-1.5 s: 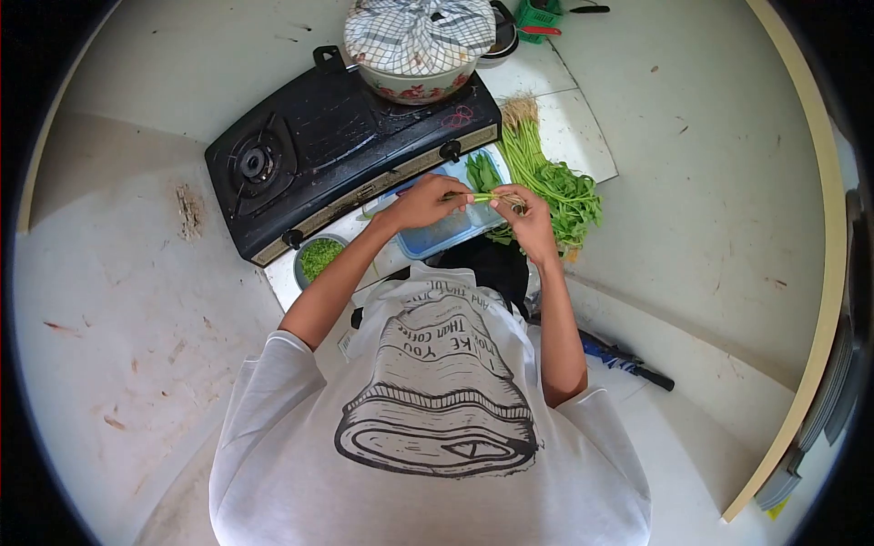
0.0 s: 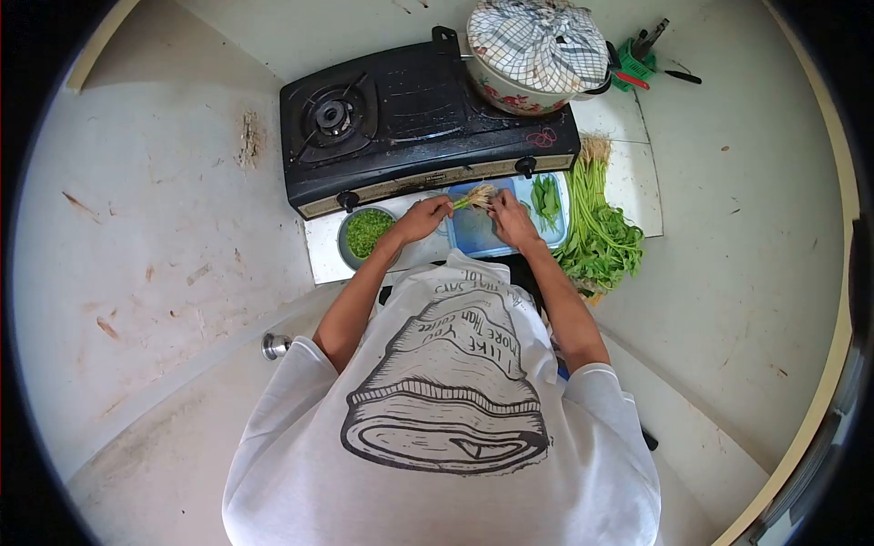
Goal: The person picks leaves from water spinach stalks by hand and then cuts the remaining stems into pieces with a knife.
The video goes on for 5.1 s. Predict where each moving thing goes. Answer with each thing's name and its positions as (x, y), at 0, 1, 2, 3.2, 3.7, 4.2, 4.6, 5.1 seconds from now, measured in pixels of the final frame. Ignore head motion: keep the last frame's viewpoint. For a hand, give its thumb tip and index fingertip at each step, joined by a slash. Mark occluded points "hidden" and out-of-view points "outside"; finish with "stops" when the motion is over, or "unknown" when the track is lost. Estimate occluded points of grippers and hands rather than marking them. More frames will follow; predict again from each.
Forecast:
red-handled kitchen knife: hidden (522, 227) (512, 234) (503, 228) (501, 226) (503, 234) stops
water spinach root ends: (482, 197) (509, 197) stops
left hand: (450, 207)/(450, 214) (486, 200)/(488, 193) (483, 206)/(490, 196) (484, 205)/(490, 198) (486, 205)/(489, 199) (486, 205)/(489, 199) (486, 206)/(488, 199) (477, 205)/(481, 197)
right hand: (494, 215)/(493, 203) (525, 248)/(532, 247) (515, 255)/(522, 253) (502, 243)/(513, 246) (501, 241)/(512, 243) (505, 248)/(516, 250) stops

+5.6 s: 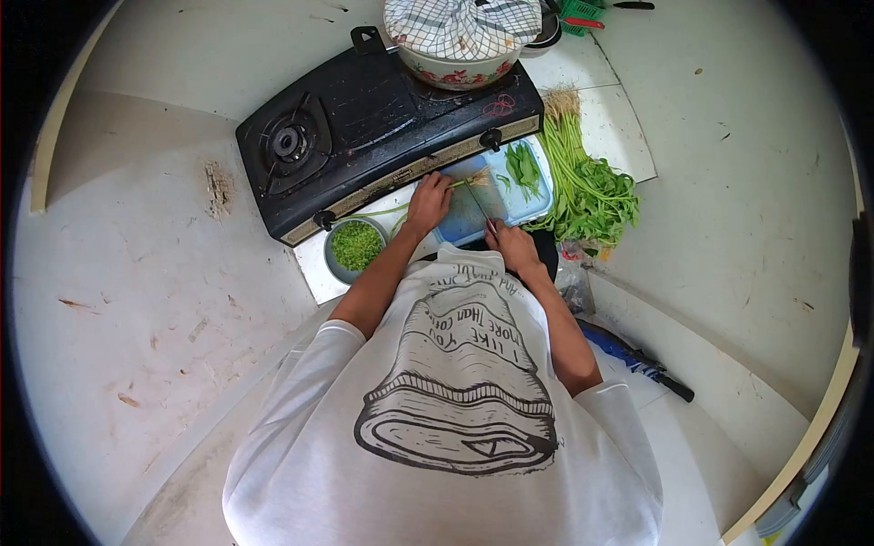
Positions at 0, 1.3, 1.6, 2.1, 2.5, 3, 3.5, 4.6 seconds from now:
red-handled kitchen knife: (485, 216) (484, 219) (489, 217) (493, 210) (497, 210) (502, 206) (507, 206) (514, 201)
water spinach root ends: (478, 179) (481, 179) (481, 179) (481, 179) (481, 179) (482, 176) (477, 181) (466, 202)
left hand: (449, 190)/(451, 183) (439, 191)/(446, 180) (438, 191)/(444, 178) (453, 190)/(452, 172) (468, 200)/(477, 184) (470, 199)/(474, 163) (466, 208)/(470, 185) (460, 209)/(462, 199)
right hand: (488, 233)/(499, 230) (487, 236)/(496, 231) (490, 233)/(499, 229) (494, 227)/(502, 230) (502, 226)/(512, 225) (505, 225)/(513, 231) (514, 217)/(502, 233) (524, 215)/(527, 210)

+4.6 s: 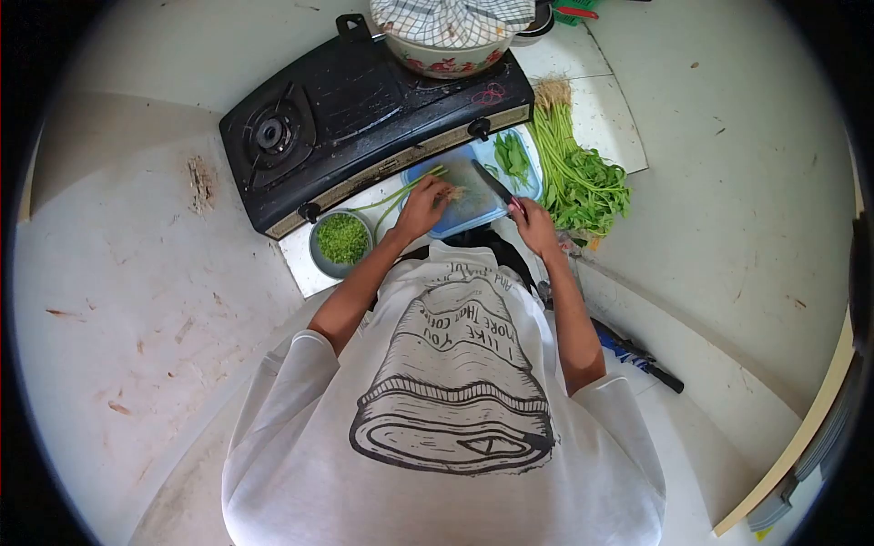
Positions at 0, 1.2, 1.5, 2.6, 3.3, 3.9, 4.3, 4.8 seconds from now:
red-handled kitchen knife: (503, 191) (479, 207) (479, 214) (564, 277) (589, 284) (608, 271) (606, 271) (592, 288)
water spinach root ends: (453, 192) (449, 193) (455, 193) (567, 249) (599, 262) (610, 234) hidden hidden
left hand: (448, 200)/(450, 189) (456, 197)/(447, 191) (459, 195)/(450, 191) (565, 255)/(564, 244) (595, 265)/(599, 257) (609, 238)/(611, 229) (603, 249)/(604, 240) (576, 271)/(579, 268)
right hand: (513, 205)/(516, 200) (483, 221)/(493, 220) (481, 222)/(489, 224) (562, 286)/(561, 294) (586, 289)/(580, 299) (606, 276)/(597, 285) (603, 275)/(594, 284) (589, 296)/(583, 304)

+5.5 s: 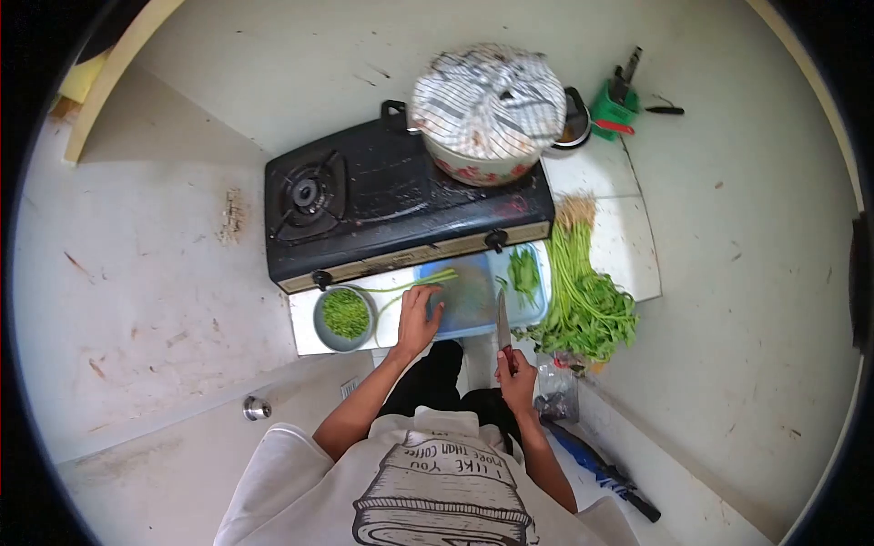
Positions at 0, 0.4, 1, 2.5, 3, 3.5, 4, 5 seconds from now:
red-handled kitchen knife: (504, 339) (477, 302) (511, 243) (491, 216) (488, 233) (523, 220) (510, 270) (507, 314)
few water spinach stalks: (408, 285) (411, 286) (429, 283) (425, 272) (432, 278) (449, 277) (437, 297) (436, 290)
left hand: (439, 305)/(438, 289) (439, 290)/(440, 270) (469, 270)/(471, 257) (462, 255)/(460, 262) (464, 268)/(477, 251) (456, 279)/(464, 286) (431, 301)/(434, 302) (429, 297)/(440, 285)
right hand: (499, 354)/(501, 364) (477, 317)/(483, 323) (502, 268)/(508, 274) (474, 247)/(474, 236) (474, 261)/(476, 254) (509, 252)/(508, 246) (509, 291)/(509, 289) (509, 325)/(516, 324)

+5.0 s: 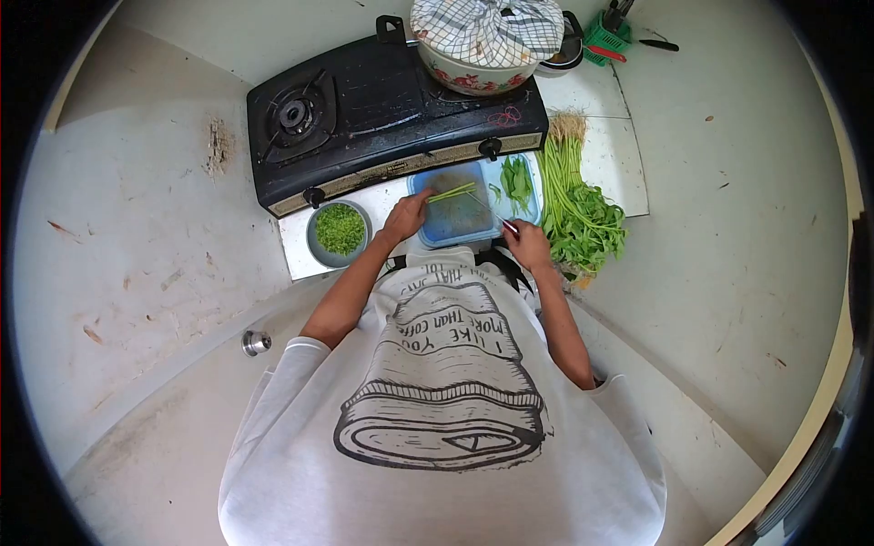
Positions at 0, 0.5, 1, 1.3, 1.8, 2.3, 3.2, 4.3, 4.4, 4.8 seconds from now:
red-handled kitchen knife: (503, 220) (499, 215) (502, 213) (498, 208) (495, 209) (493, 206) (481, 205) stops
left hand: (424, 205)/(435, 193) (424, 207)/(434, 198) (425, 203)/(434, 196) (426, 204)/(434, 196) (431, 204)/(435, 197) (431, 206)/(436, 197) (442, 201)/(446, 191) (428, 209)/(428, 203) stops
right hand: (505, 231)/(512, 230) (504, 228)/(511, 226) (506, 225)/(512, 227) (502, 222)/(510, 225) (497, 223)/(505, 227) (497, 223)/(506, 225) (485, 221)/(497, 223) stops

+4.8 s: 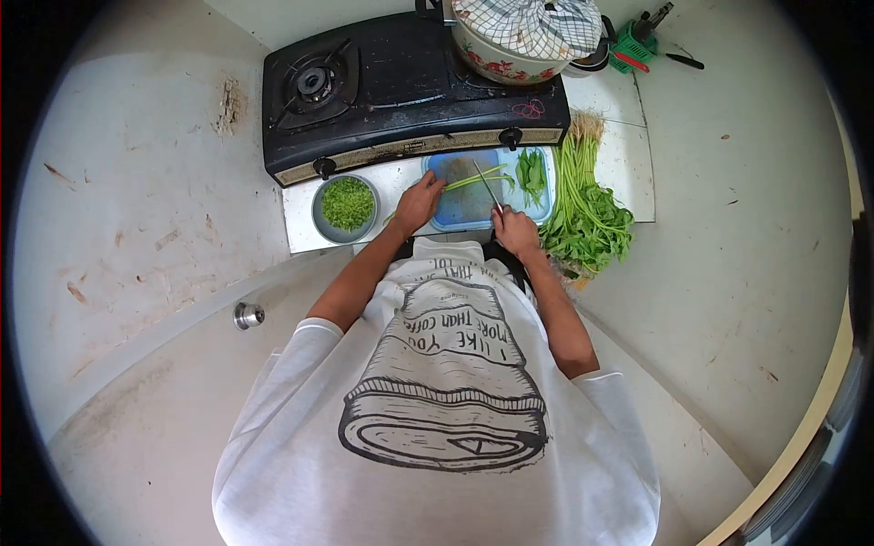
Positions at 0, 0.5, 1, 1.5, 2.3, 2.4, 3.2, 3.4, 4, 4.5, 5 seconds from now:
red-handled kitchen knife: (493, 197) (477, 201) (474, 205) (474, 206) (467, 192) (467, 193) (518, 225) (530, 221) (528, 190) (527, 183) (525, 166)
few water spinach stalks: (447, 188) (448, 187) (450, 187) (454, 186) (451, 187) (450, 188) (436, 201) (450, 210) (466, 211) (467, 209) (462, 180)
left hand: (440, 192)/(444, 186) (439, 192)/(445, 185) (439, 193)/(449, 184) (436, 199)/(452, 183) (435, 200)/(452, 182) (436, 199)/(452, 183) (431, 204)/(436, 192) (447, 213)/(459, 193) (464, 209)/(475, 183) (465, 208)/(473, 186) (469, 180)/(470, 176)
right hand: (495, 213)/(506, 217) (476, 218)/(487, 221) (474, 222)/(485, 226) (475, 225)/(486, 231) (467, 207)/(478, 213) (467, 207)/(477, 213) (526, 237)/(530, 230) (541, 231)/(544, 227) (540, 200)/(545, 198) (539, 193)/(545, 190) (523, 184)/(523, 188)

